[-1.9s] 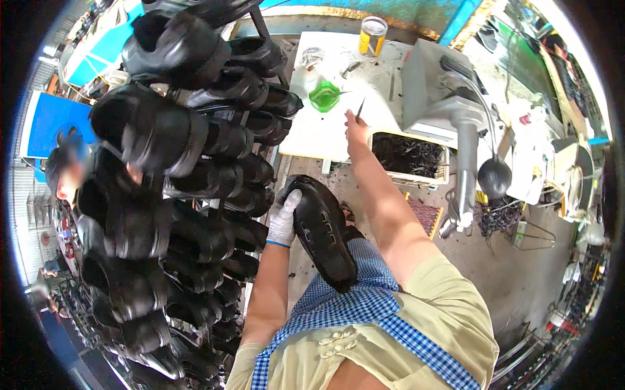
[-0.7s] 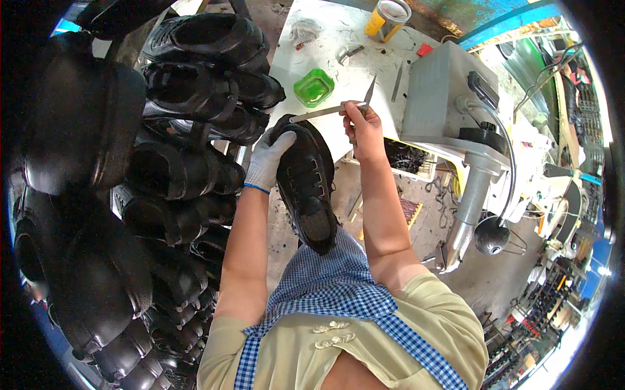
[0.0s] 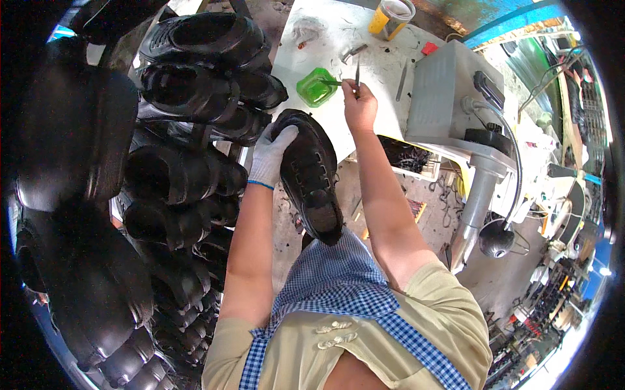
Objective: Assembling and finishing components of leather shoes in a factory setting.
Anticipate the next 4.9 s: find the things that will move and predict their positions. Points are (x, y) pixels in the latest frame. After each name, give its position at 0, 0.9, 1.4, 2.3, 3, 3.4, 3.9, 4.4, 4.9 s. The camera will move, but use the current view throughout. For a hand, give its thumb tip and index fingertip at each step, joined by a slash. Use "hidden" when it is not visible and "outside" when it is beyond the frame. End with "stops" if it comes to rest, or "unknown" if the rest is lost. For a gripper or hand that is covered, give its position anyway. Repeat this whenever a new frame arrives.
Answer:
black leather shoe: (311, 175) (316, 172) (318, 169) (321, 179) (298, 295) (288, 325) (289, 328) (289, 323) (289, 321)
pointed trimming knife: (357, 78) (350, 109) (359, 78) (358, 85) (300, 266) (294, 305) (297, 301) (295, 306) (294, 301)
flat metal applicator stick: (335, 84) (324, 114) (333, 85) (336, 91) (331, 96) stops
left hand: (293, 128)/(290, 120) (290, 123)/(291, 117) (288, 120)/(290, 115) (289, 130)/(291, 119) (282, 274)/(273, 233) (261, 313)/(249, 277) (261, 318)/(247, 284) (260, 313)/(248, 278) (263, 310)/(250, 272)
right hand: (343, 86)/(346, 85) (338, 118)/(338, 114) (346, 85)/(347, 84) (344, 96)/(348, 92) (342, 273)/(320, 270) (324, 309)/(305, 312) (319, 302)/(308, 306) (326, 305)/(309, 310) (320, 303)/(305, 307)

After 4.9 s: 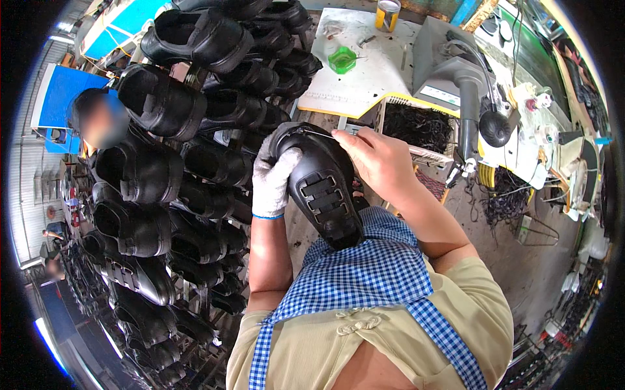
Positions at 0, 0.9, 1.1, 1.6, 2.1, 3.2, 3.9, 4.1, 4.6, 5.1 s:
black leather shoe: (319, 185) (320, 185) (319, 186) (319, 184) (320, 185) (334, 180) (332, 176) (333, 174) (330, 168) (339, 148)
pointed trimming knife: (326, 136) (326, 132) (324, 141) (327, 134) (325, 130) (340, 136) (343, 127) (337, 125) (333, 117) (376, 68)
left hand: (298, 153)/(292, 128) (297, 153)/(289, 128) (294, 153)/(288, 130) (296, 151)/(289, 128) (296, 152)/(291, 127) (328, 149)/(320, 123) (329, 146)/(322, 122) (329, 142)/(322, 121) (321, 132)/(316, 116) (317, 108)/(316, 102)
right hand: (348, 150)/(335, 134) (338, 142)/(336, 131) (341, 153)/(335, 139) (340, 146)/(336, 134) (337, 141)/(335, 129) (369, 144)/(352, 135) (373, 135)/(355, 121) (364, 135)/(346, 123) (355, 128)/(343, 117) (360, 71)/(362, 75)

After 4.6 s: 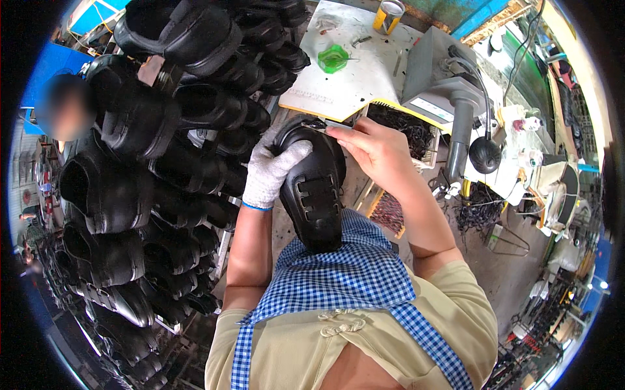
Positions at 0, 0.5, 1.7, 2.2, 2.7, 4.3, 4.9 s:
black leather shoe: (313, 184) (322, 157) (326, 133) (322, 153) (319, 165) (325, 170) (328, 157)
pointed trimming knife: (322, 130) (368, 71) (390, 62) (328, 130) (343, 148) (381, 115) (374, 123)
flat metal applicator stick: (343, 58) (343, 58) (343, 75) (323, 102) (327, 116) (350, 116) (348, 106)
left hand: (308, 145)/(304, 124) (304, 112)/(303, 104) (309, 91)/(307, 86) (310, 113)/(306, 107) (303, 126)/(300, 114) (309, 131)/(306, 117) (311, 119)/(309, 110)
right hand: (345, 144)/(334, 131) (351, 72)/(353, 75) (364, 78)/(364, 77) (337, 133)/(330, 116) (345, 142)/(338, 131) (355, 131)/(352, 123) (357, 119)/(356, 113)

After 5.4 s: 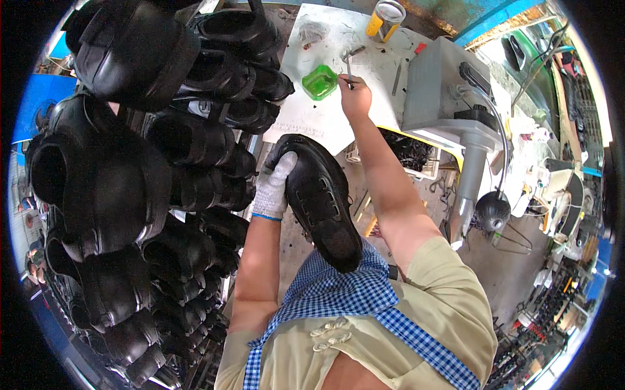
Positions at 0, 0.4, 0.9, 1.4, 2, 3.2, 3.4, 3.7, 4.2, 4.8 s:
black leather shoe: (320, 202) (321, 193) (321, 190) (318, 200) (298, 271) (288, 374) (293, 374) (298, 374) stops
pointed trimming knife: (350, 74) (367, 80) (362, 105) (356, 71) hidden (259, 378) (265, 381) (278, 383) stops
flat metal applicator stick: (334, 77) (335, 82) (322, 122) (337, 81) (302, 137) hidden hidden hidden hidden hidden
left hand: (292, 155)/(293, 144) (292, 146)/(295, 137) (289, 140)/(294, 128) (283, 156)/(285, 139) (260, 260)/(249, 227) (275, 383)/(263, 370) (282, 383)/(272, 372) (290, 383)/(283, 375) (294, 384)/(288, 377) (295, 383)/(291, 376)
right hand: (339, 81)/(341, 79) (349, 84)/(347, 82) (339, 123)/(335, 117) (344, 80)/(347, 79) (308, 230)/(288, 222) (261, 374)/(255, 379) (265, 377)/(260, 381) (275, 380)/(273, 383) (275, 382)/(275, 387) (282, 381)/(278, 383)

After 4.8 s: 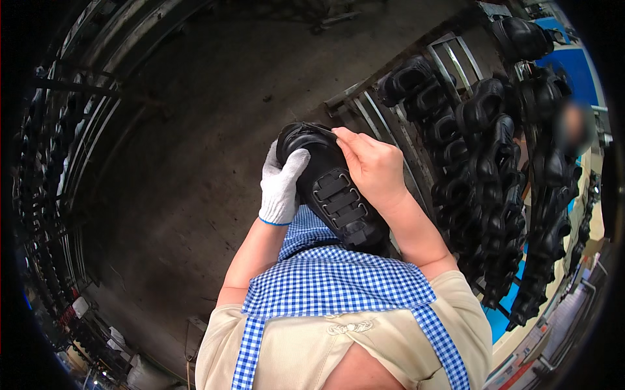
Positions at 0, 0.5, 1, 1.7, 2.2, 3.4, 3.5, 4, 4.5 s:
black leather shoe: (334, 187) (333, 187) (335, 183) (336, 185) (341, 186) (353, 175) (356, 176) (358, 179) (362, 176)
pointed trimming knife: (326, 131) (332, 134) (334, 125) (346, 141) (353, 141) (390, 128) (393, 131) (398, 133) (421, 130)
left hand: (305, 152)/(298, 134) (303, 151)/(299, 133) (307, 147)/(303, 129) (302, 148)/(301, 130) (317, 154)/(312, 133) (365, 144)/(355, 117) (370, 147)/(359, 119) (380, 154)/(366, 123) (379, 147)/(368, 120)
right hand: (341, 144)/(338, 130) (354, 148)/(344, 132) (349, 138)/(344, 123) (369, 157)/(357, 143) (375, 154)/(364, 141) (411, 141)/(405, 128) (413, 143)/(407, 131) (422, 143)/(411, 135) (414, 138)/(417, 117)

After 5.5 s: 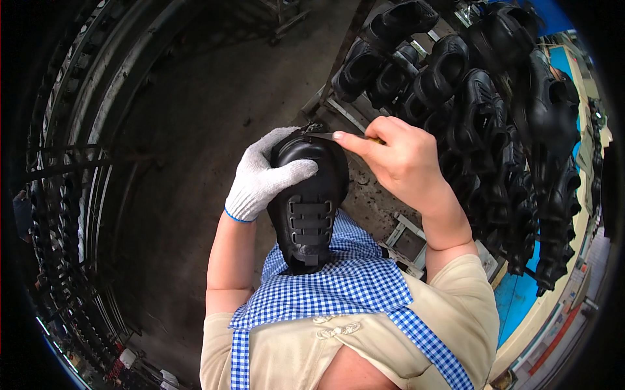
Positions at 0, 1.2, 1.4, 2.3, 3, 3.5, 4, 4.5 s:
black leather shoe: (309, 197) (278, 168) (296, 153) (240, 124) (205, 75) (237, 19) outside outside
pointed trimming knife: (330, 136) hidden hidden (253, 115) (214, 73) (260, 6) outside outside
left hand: (316, 167)/(305, 136) (196, 160)/(221, 140) (230, 162)/(251, 148) (239, 123)/(248, 123) (208, 75)/(213, 78) (229, 7)/(241, 10) outside outside
right hand: (369, 148)/(344, 137) (335, 211)/(344, 149) (331, 182)/(347, 120) (269, 117)/(256, 97) (222, 73)/(223, 68) (251, 5)/(251, 4) outside outside

